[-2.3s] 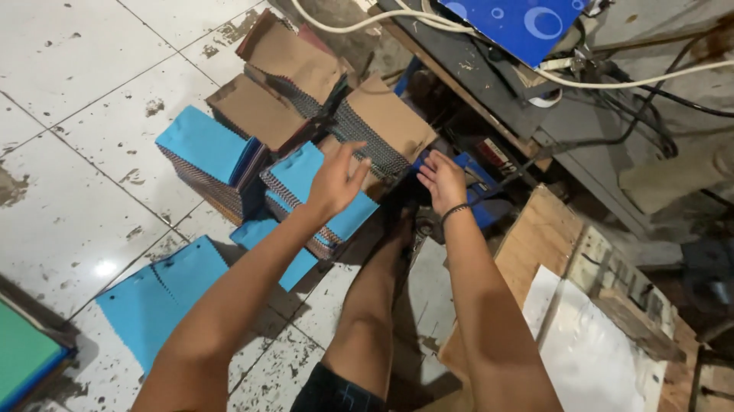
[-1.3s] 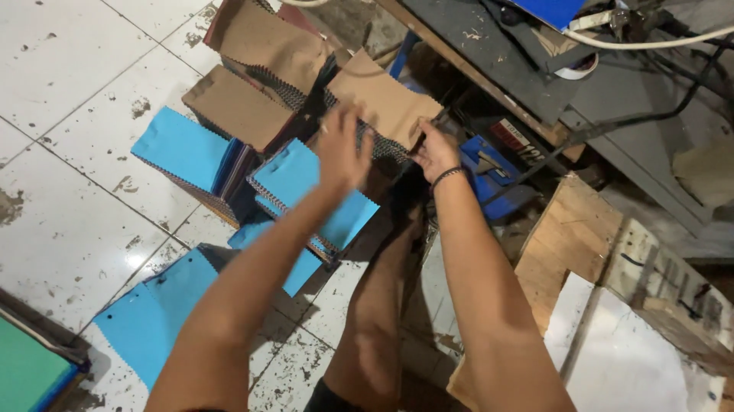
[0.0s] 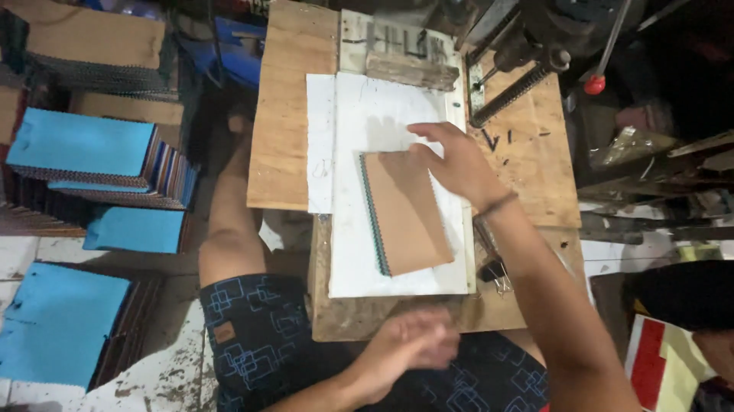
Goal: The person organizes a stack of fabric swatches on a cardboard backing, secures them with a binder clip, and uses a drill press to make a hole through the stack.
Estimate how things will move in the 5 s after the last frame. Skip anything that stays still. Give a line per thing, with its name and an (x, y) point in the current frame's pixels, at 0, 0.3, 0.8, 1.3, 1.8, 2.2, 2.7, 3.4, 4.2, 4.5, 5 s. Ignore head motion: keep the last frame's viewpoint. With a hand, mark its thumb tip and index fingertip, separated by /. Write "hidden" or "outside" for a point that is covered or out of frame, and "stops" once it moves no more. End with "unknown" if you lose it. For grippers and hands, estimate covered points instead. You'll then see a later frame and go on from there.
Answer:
tan-topped fabric swatch bundle: (405, 211) (408, 210) (403, 210) (404, 208) (403, 210) (408, 211) (411, 212) (410, 211) (408, 216) (409, 215) (385, 193)
left hand: (443, 332)/(451, 317) (386, 297)/(376, 256) (385, 295)/(381, 259) (371, 286)/(371, 249) (389, 282)/(398, 266) (373, 231)/(353, 210) (390, 162)/(369, 149) (397, 280)/(395, 254) (390, 286)/(394, 272) (392, 284)/(396, 273) (292, 280)/(297, 253)
right hand: (415, 147)/(409, 129) (455, 236)/(460, 208) (416, 213)/(432, 213) (419, 212)/(440, 206) (448, 255)/(452, 246) (441, 274)/(438, 261) (440, 274)/(442, 262) (444, 272)/(443, 259) (443, 280)/(440, 263) (445, 268)/(444, 248) (372, 215)/(380, 207)

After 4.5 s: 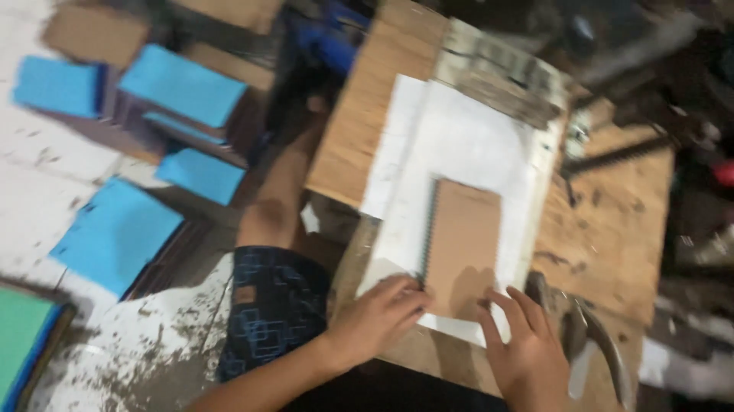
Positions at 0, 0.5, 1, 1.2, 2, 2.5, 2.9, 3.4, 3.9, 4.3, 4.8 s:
tan-topped fabric swatch bundle: (462, 248) (446, 218) (446, 218) (446, 218) (446, 218) (446, 218) (446, 218) (446, 218) hidden hidden hidden
blue-topped fabric swatch bundle: (183, 87) (183, 87) (183, 87) (193, 86) (190, 75) (290, 154) (484, 222) (494, 265) (470, 257) (467, 254) (465, 251)
left hand: (423, 313)/(430, 304) (329, 275)/(341, 250) (145, 94)/(122, 78) (163, 80)/(150, 69) (193, 66)/(156, 40) (277, 170)/(281, 106) (426, 259)/(433, 193) (488, 295)/(469, 256) (469, 285)/(450, 264) (438, 285)/(420, 293) (435, 282)/(415, 300)
right hand: (483, 316)/(488, 295) (425, 237)/(436, 230) (227, 137)/(221, 126) (219, 121)/(204, 111) (225, 75)/(190, 28) (302, 124)/(295, 92) (547, 212)/(547, 150) (516, 200)/(506, 201) (477, 197)/(468, 190) (474, 197)/(469, 192) (472, 193)/(468, 186)

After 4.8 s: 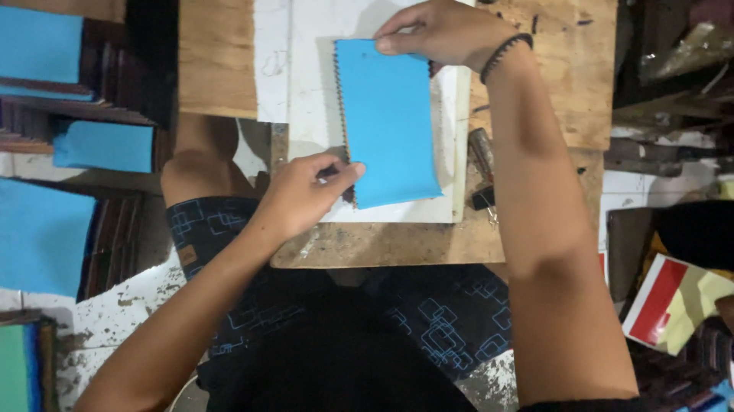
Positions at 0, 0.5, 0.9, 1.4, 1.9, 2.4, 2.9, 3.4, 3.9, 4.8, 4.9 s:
left hand: (362, 167)/(349, 195) (359, 166)/(346, 190) (362, 168)/(347, 188) (365, 241)/(333, 163) (376, 231)/(346, 164) (361, 107)/(311, 60) (363, 115)/(316, 66) (362, 222)/(362, 189) (362, 207)/(366, 190) (356, 187)/(331, 136) (348, 130)/(316, 86)
right hand: (378, 48)/(377, 44) (377, 45)/(380, 44) (375, 45)/(376, 43) (486, 126)/(461, 92) (463, 165)/(446, 121) (418, 60)/(423, 31) (415, 69)/(428, 33) (454, 172)/(446, 153) (431, 198)/(426, 186) (444, 179)/(455, 145) (450, 130)/(448, 104)

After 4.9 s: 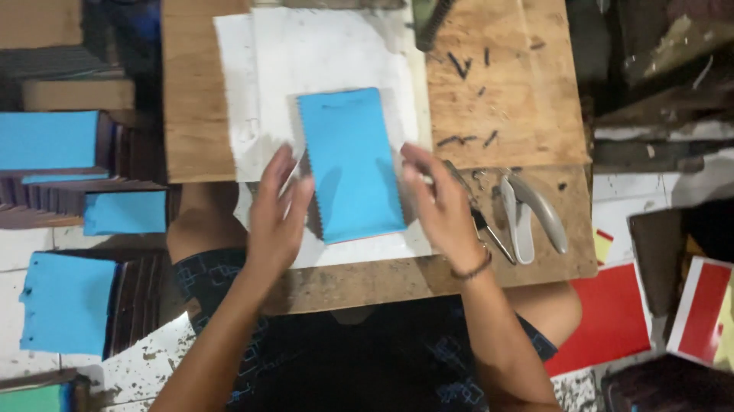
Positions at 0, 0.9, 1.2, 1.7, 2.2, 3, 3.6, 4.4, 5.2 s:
left hand: (311, 184)/(282, 149) (323, 252)/(320, 242) (342, 272)/(340, 259) (338, 264)/(341, 245) (332, 262)/(330, 237) (329, 242)/(329, 236) (324, 237)/(326, 235) (331, 254)/(329, 240) (321, 266)/(317, 251)
right hand: (406, 173)/(404, 150) (376, 253)/(369, 225) (367, 238)/(364, 225) (368, 231)/(369, 224) (359, 168)/(353, 147) (392, 234)/(393, 230) (393, 233)/(394, 231) (379, 157)/(370, 145) (356, 237)/(350, 223)

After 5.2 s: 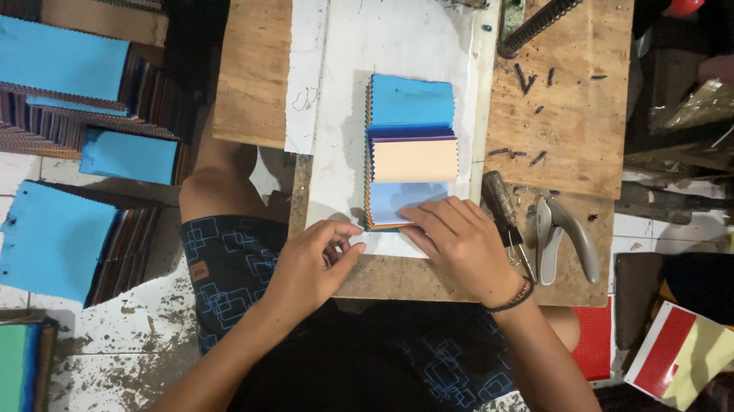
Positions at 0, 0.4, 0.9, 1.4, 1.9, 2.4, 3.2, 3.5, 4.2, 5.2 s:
black binder clip: (513, 236) (513, 236) (513, 236) (423, 273) (399, 262) (396, 252) (402, 234) (410, 232) (423, 234) (445, 218)
left hand: (361, 250)/(357, 234) (358, 229)/(372, 227) (380, 229)/(370, 230) (385, 249)/(363, 221) (385, 264)/(365, 223) (387, 222)/(368, 240) stops
right hand: (403, 227)/(401, 211) (408, 221)/(405, 206) (559, 238)/(564, 254) (429, 282)/(419, 304) (402, 280)/(384, 291) (386, 285)/(374, 302) (388, 264)/(387, 293) (393, 260)/(381, 290) (402, 257)/(386, 287) (419, 245)/(394, 269)

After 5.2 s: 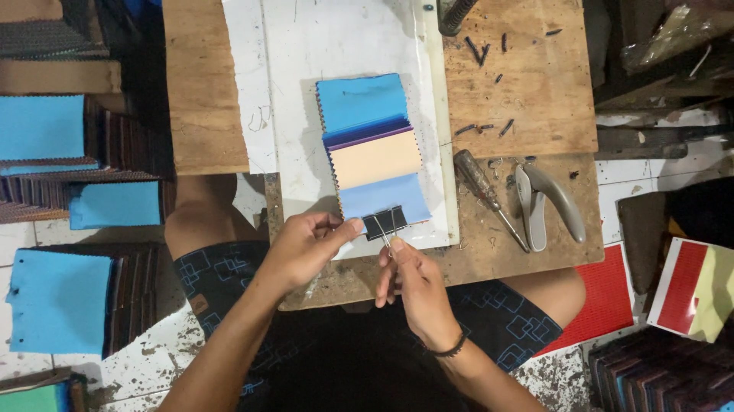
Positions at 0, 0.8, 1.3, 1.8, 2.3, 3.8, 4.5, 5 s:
blue-topped fabric swatch bundle: (372, 152) (369, 152) (370, 156) (372, 157) (372, 161) (350, 136) (363, 131) (371, 125)
black binder clip: (384, 223) (382, 222) (382, 247) (382, 247) (382, 247) (275, 186) (298, 180) (289, 166)
left hand: (359, 224)/(347, 244) (359, 226)/(346, 244) (367, 188)/(327, 127) (361, 223)/(356, 194) (357, 218)/(339, 167) (252, 161)/(240, 127) (320, 207)/(296, 175) (305, 106)/(271, 132)
right hand: (397, 240)/(379, 268) (397, 239)/(375, 264) (417, 245)/(396, 249) (459, 190)/(448, 183) (413, 199)/(431, 168) (426, 145)/(417, 118) (440, 144)/(433, 120) (440, 146)/(438, 124)

